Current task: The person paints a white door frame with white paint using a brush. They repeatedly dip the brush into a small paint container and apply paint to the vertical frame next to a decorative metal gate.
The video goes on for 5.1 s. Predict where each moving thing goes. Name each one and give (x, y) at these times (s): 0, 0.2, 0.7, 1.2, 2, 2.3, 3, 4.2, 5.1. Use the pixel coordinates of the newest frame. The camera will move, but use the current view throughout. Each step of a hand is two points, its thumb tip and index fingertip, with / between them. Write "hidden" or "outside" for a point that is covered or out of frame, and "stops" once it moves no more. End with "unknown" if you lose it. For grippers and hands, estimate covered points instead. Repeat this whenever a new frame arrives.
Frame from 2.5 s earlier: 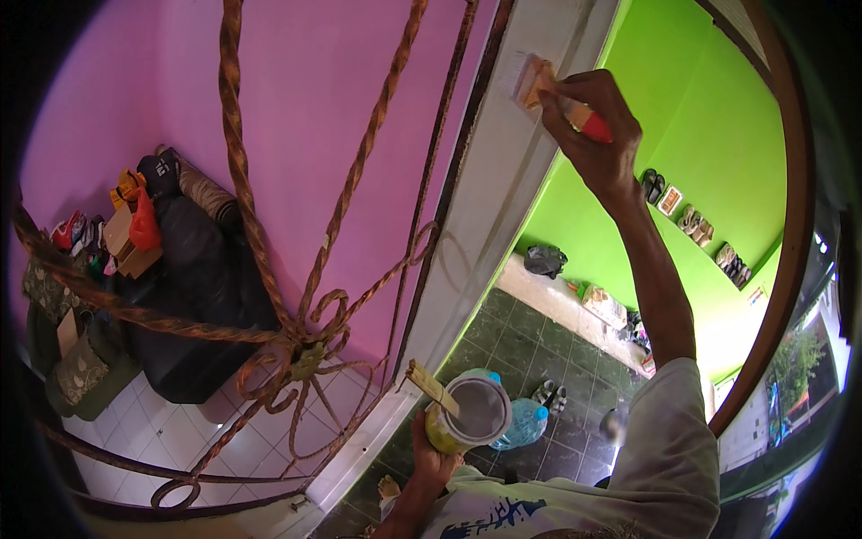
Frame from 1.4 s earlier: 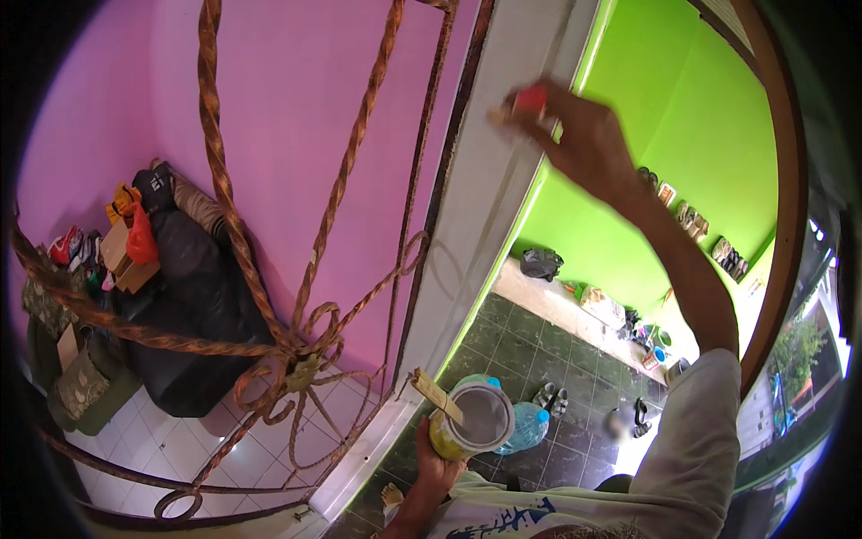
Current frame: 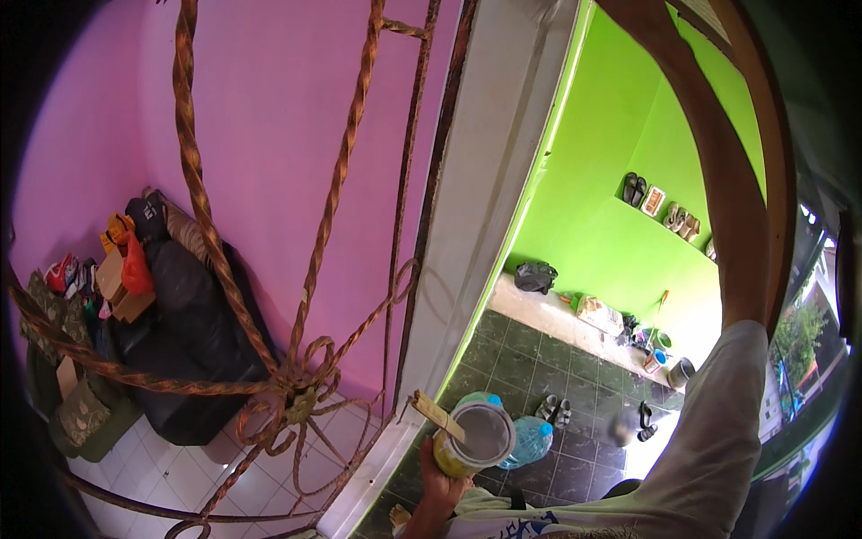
wooden paintbrush with red-tipped handle: hidden hidden (520, 40) (521, 29) (523, 12) (467, 35) (433, 208) (477, 82) (447, 259)
right hand: outside outside (533, 72)/(508, 60) outside outside (483, 18)/(469, 11) (436, 220)/(431, 209) (468, 80)/(477, 65) (448, 268)/(443, 254)

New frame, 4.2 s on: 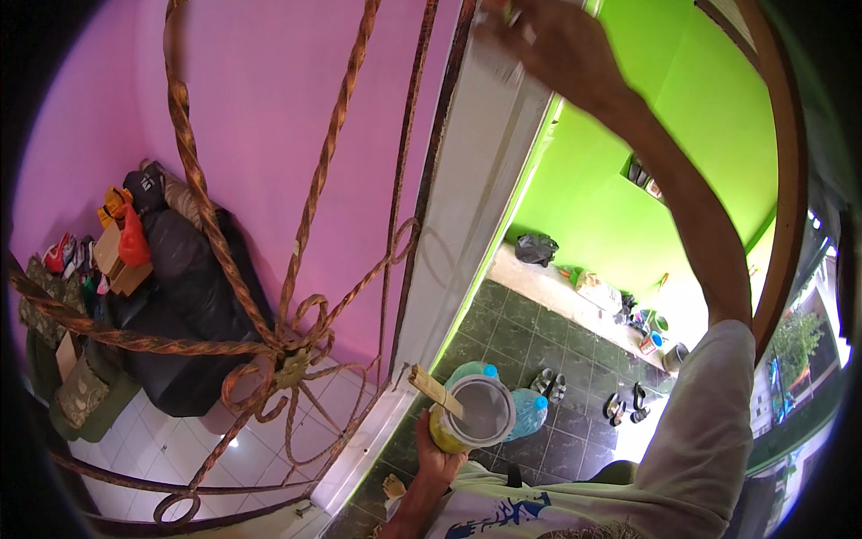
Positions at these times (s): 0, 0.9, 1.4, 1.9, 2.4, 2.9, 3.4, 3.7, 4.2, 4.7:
wooden paintbrush with red-tipped handle: (500, 34) (460, 215) (485, 169) (525, 147) (562, 131) (504, 64) (468, 47) (453, 230) (446, 209) (439, 189)
small yellow paint can with stir stick: (474, 414) (473, 416) (476, 417) (478, 417) (470, 418) (473, 417) (468, 419) (474, 416) (477, 412) (457, 415)
right hand: (491, 30)/(500, 16) (461, 224)/(456, 208) (493, 194)/(483, 187) (524, 147)/(531, 148) (552, 138)/(555, 132) (503, 38)/(509, 33) (476, 37)/(484, 19) (460, 234)/(450, 218) outside (439, 214)/(429, 202)

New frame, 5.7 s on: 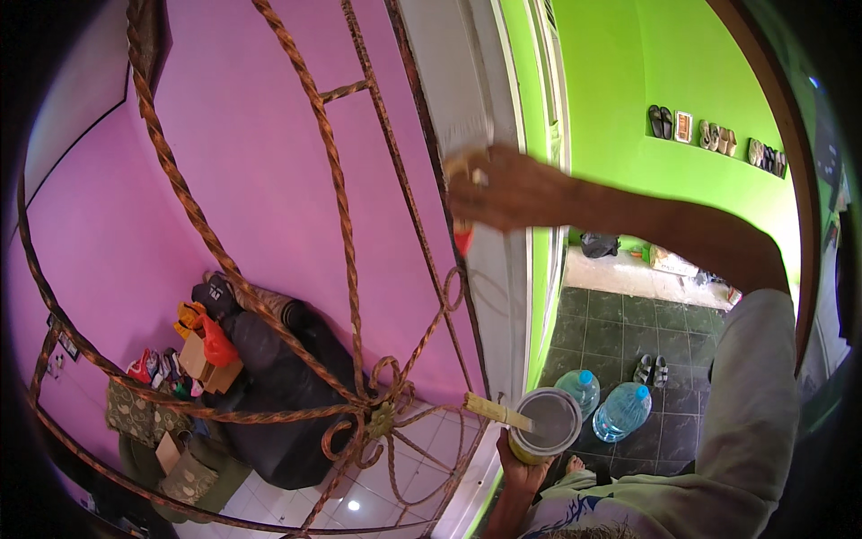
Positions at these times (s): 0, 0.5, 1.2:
wooden paintbrush with red-tipped handle: (462, 189) (418, 86) (514, 312)
small yellow paint can with stir stick: (544, 426) (539, 438) (541, 444)
left hand: (501, 430)/(530, 412) (494, 445)/(524, 427) (496, 450)/(528, 429)
right hand: (469, 202)/(459, 198) (427, 106)/(422, 88) (515, 318)/(514, 310)

